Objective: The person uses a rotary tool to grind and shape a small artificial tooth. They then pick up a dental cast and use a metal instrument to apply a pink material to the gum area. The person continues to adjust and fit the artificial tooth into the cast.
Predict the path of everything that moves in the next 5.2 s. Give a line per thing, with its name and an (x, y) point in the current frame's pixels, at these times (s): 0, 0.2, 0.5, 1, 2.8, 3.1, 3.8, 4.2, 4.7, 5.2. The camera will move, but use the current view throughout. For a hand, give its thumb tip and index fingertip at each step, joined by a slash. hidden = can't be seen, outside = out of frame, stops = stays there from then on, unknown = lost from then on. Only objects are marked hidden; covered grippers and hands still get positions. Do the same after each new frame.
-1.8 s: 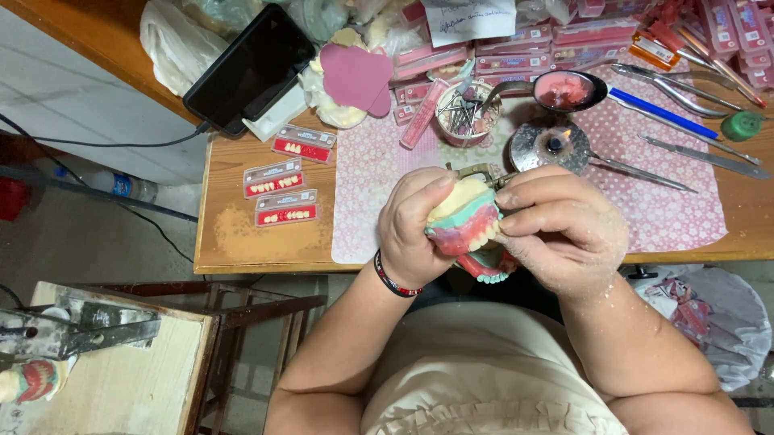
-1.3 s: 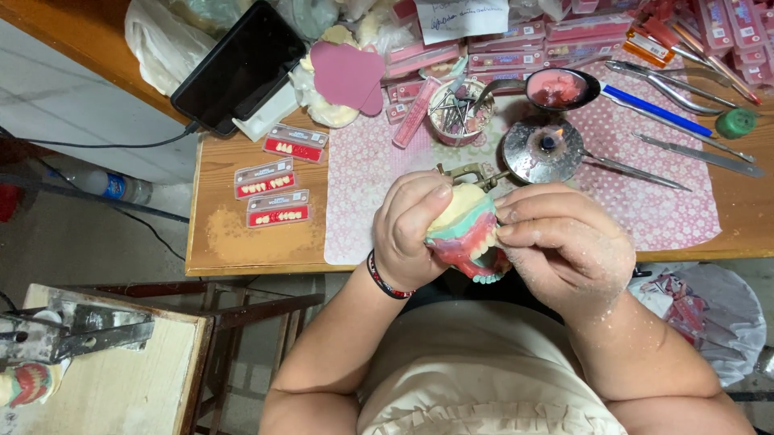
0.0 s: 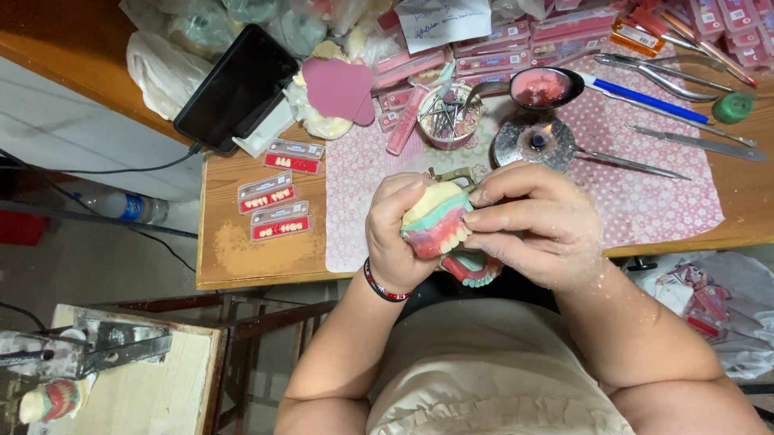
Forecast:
hinged dental cast with pink wax gums: (447, 230) (447, 227) (444, 225) (442, 225) hidden hidden (394, 206) stops
small artificial tooth: (466, 225) (461, 222) (457, 222) (454, 221) hidden hidden hidden hidden (430, 234) (426, 226)
left hand: (463, 240)/(417, 191) (458, 228)/(413, 189) (442, 221)/(409, 187) (443, 219)/(408, 185) (162, 396)/(175, 380) outside/(163, 432) (235, 331)/(233, 324) (401, 277)/(408, 270) (432, 243)/(433, 233) (423, 236)/(427, 227)

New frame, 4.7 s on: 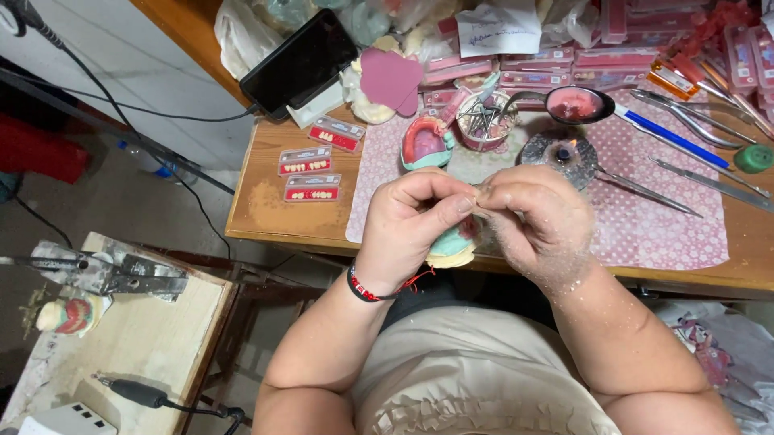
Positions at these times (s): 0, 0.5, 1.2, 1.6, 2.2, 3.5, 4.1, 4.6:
hinged dental cast with pink wax gums: (435, 169) (435, 169) (435, 169) (437, 192) (443, 198) (432, 197) (430, 198) (436, 201)
small artificial tooth: (476, 192) (474, 185) (506, 185) (511, 190) hidden (441, 179) stops
left hand: (477, 199)/(478, 192) (469, 193)/(473, 189) (429, 162)/(415, 133) (444, 155)/(420, 129) (447, 170)/(408, 143) (438, 181)/(407, 158) (441, 185)/(408, 165) (443, 187)/(407, 166)
right hand: (478, 199)/(483, 201) (472, 201)/(480, 192) (510, 186)/(508, 181) (521, 197)/(516, 190) (466, 162)/(468, 149) (435, 185)/(446, 175) (441, 184)/(446, 181) (444, 186)/(449, 183)

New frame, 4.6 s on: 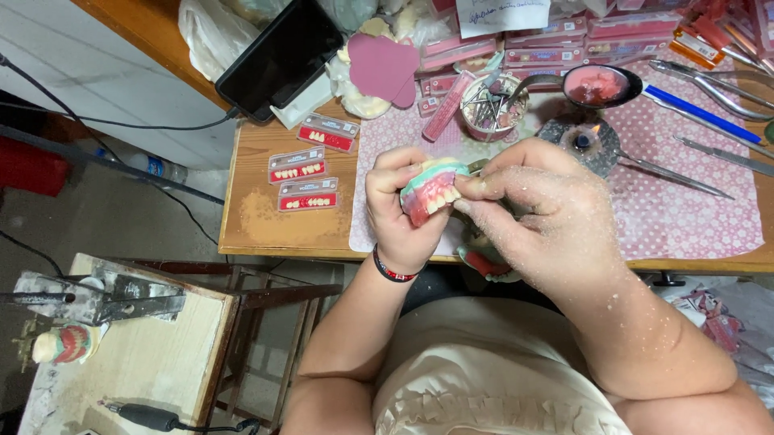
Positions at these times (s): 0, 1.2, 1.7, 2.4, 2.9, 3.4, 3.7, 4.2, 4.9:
hinged dental cast with pink wax gums: (450, 210) (489, 195) (489, 211) (480, 211) (474, 210) (470, 210) (472, 211) (476, 216) (464, 216)
left hand: (456, 192)/(414, 173) (469, 182)/(492, 135) (488, 248)/(507, 174) (504, 254)/(491, 175) (498, 255)/(478, 173) (498, 254)/(477, 174) (499, 256)/(476, 177) (501, 257)/(478, 185) (438, 216)/(468, 177)
right hand: (460, 194)/(465, 191) (498, 267)/(529, 153) (495, 278)/(518, 173) (480, 269)/(525, 188) (480, 259)/(506, 196) (480, 258)/(500, 197) (482, 260)/(501, 197) (485, 269)/(521, 203) (477, 264)/(492, 225)

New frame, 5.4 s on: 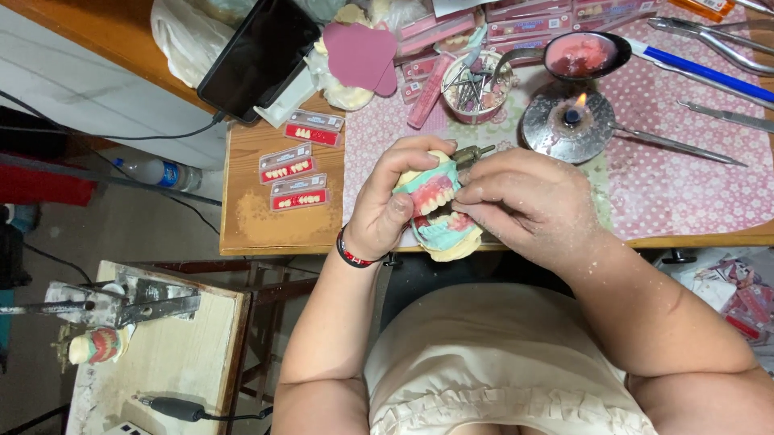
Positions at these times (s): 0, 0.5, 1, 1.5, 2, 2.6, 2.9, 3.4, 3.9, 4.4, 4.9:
left hand: (404, 199)/(437, 162) (410, 206)/(442, 167) (414, 213)/(446, 174) (417, 212)/(446, 169) (416, 203)/(444, 159) (417, 203)/(445, 158) (419, 204)/(447, 158) (416, 202)/(444, 158) (419, 206)/(445, 158) (417, 202)/(443, 156) (422, 205)/(435, 171)
right hand: (458, 199)/(462, 197) (459, 201)/(461, 201) (459, 196)/(463, 203) (464, 193)/(464, 199) (461, 198)/(464, 193) (458, 191)/(461, 195) (457, 190)/(462, 195) (462, 191)/(469, 186) (464, 192)/(467, 190) (484, 173)/(489, 171) (495, 235)/(481, 158)

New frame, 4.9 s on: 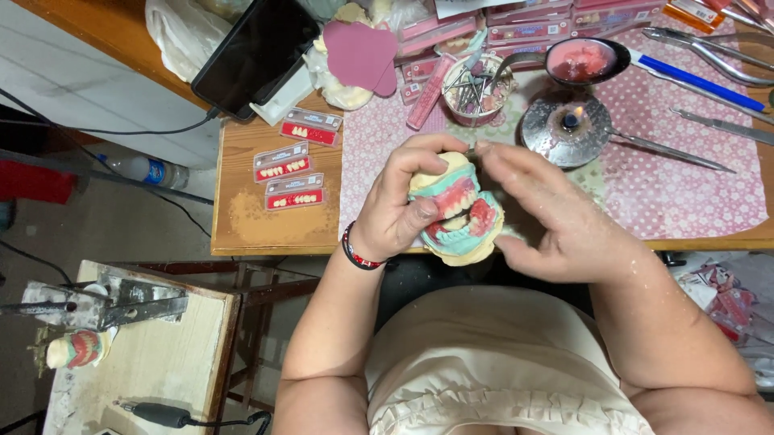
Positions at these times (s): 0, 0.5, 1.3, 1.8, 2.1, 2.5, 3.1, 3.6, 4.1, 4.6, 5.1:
hinged dental cast with pink wax gums: (456, 208) (461, 206) (464, 204) (461, 205) (458, 204) (455, 204) (437, 185) (438, 179) stops
small artificial tooth: (473, 195) (473, 195) hidden hidden hidden hidden hidden (449, 123) (448, 124) (447, 122) (461, 119)
left hand: (429, 203)/(442, 168) (431, 262)/(458, 164) (490, 242)/(467, 165) (491, 246)/(466, 166) (481, 239)/(460, 167) (469, 276)/(454, 167) (396, 169)/(414, 119) (401, 126)/(425, 91) (397, 125)/(422, 91) stops
right hand: (498, 235)/(488, 157) (477, 264)/(482, 161) (476, 255)/(504, 188) (474, 255)/(493, 190) (472, 255)/(493, 186) (472, 259)/(498, 202) (465, 249)/(480, 199) (457, 125)/(456, 116) (455, 122)/(449, 119) (462, 123)/(450, 120) (471, 119)/(468, 109)

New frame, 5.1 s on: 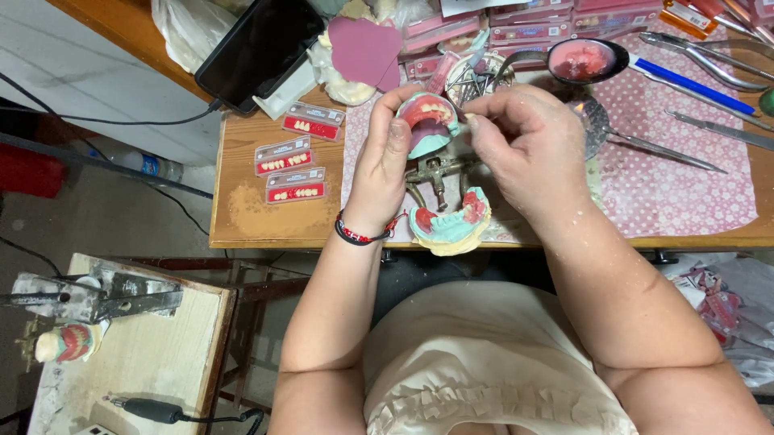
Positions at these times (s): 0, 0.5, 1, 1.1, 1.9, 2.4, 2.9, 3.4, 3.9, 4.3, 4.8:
small artificial tooth: (463, 116) (542, 174) (419, 340) (375, 383) outside hidden hidden hidden outside outside outside
rotary tool handpiece: (154, 410) (154, 410) (154, 410) (154, 410) (154, 410) (139, 415) (173, 370) (203, 372) (208, 387) (209, 383) (229, 407)
left hand: (398, 119)/(421, 88) (419, 148)/(386, 105) (405, 377)/(403, 368) (357, 416)/(355, 410) outside outside outside outside outside outside outside
right hand: (472, 116)/(470, 107) (548, 179)/(530, 173) (430, 318)/(413, 321) (392, 354)/(379, 359) outside outside (136, 431)/(126, 425) outside outside outside outside

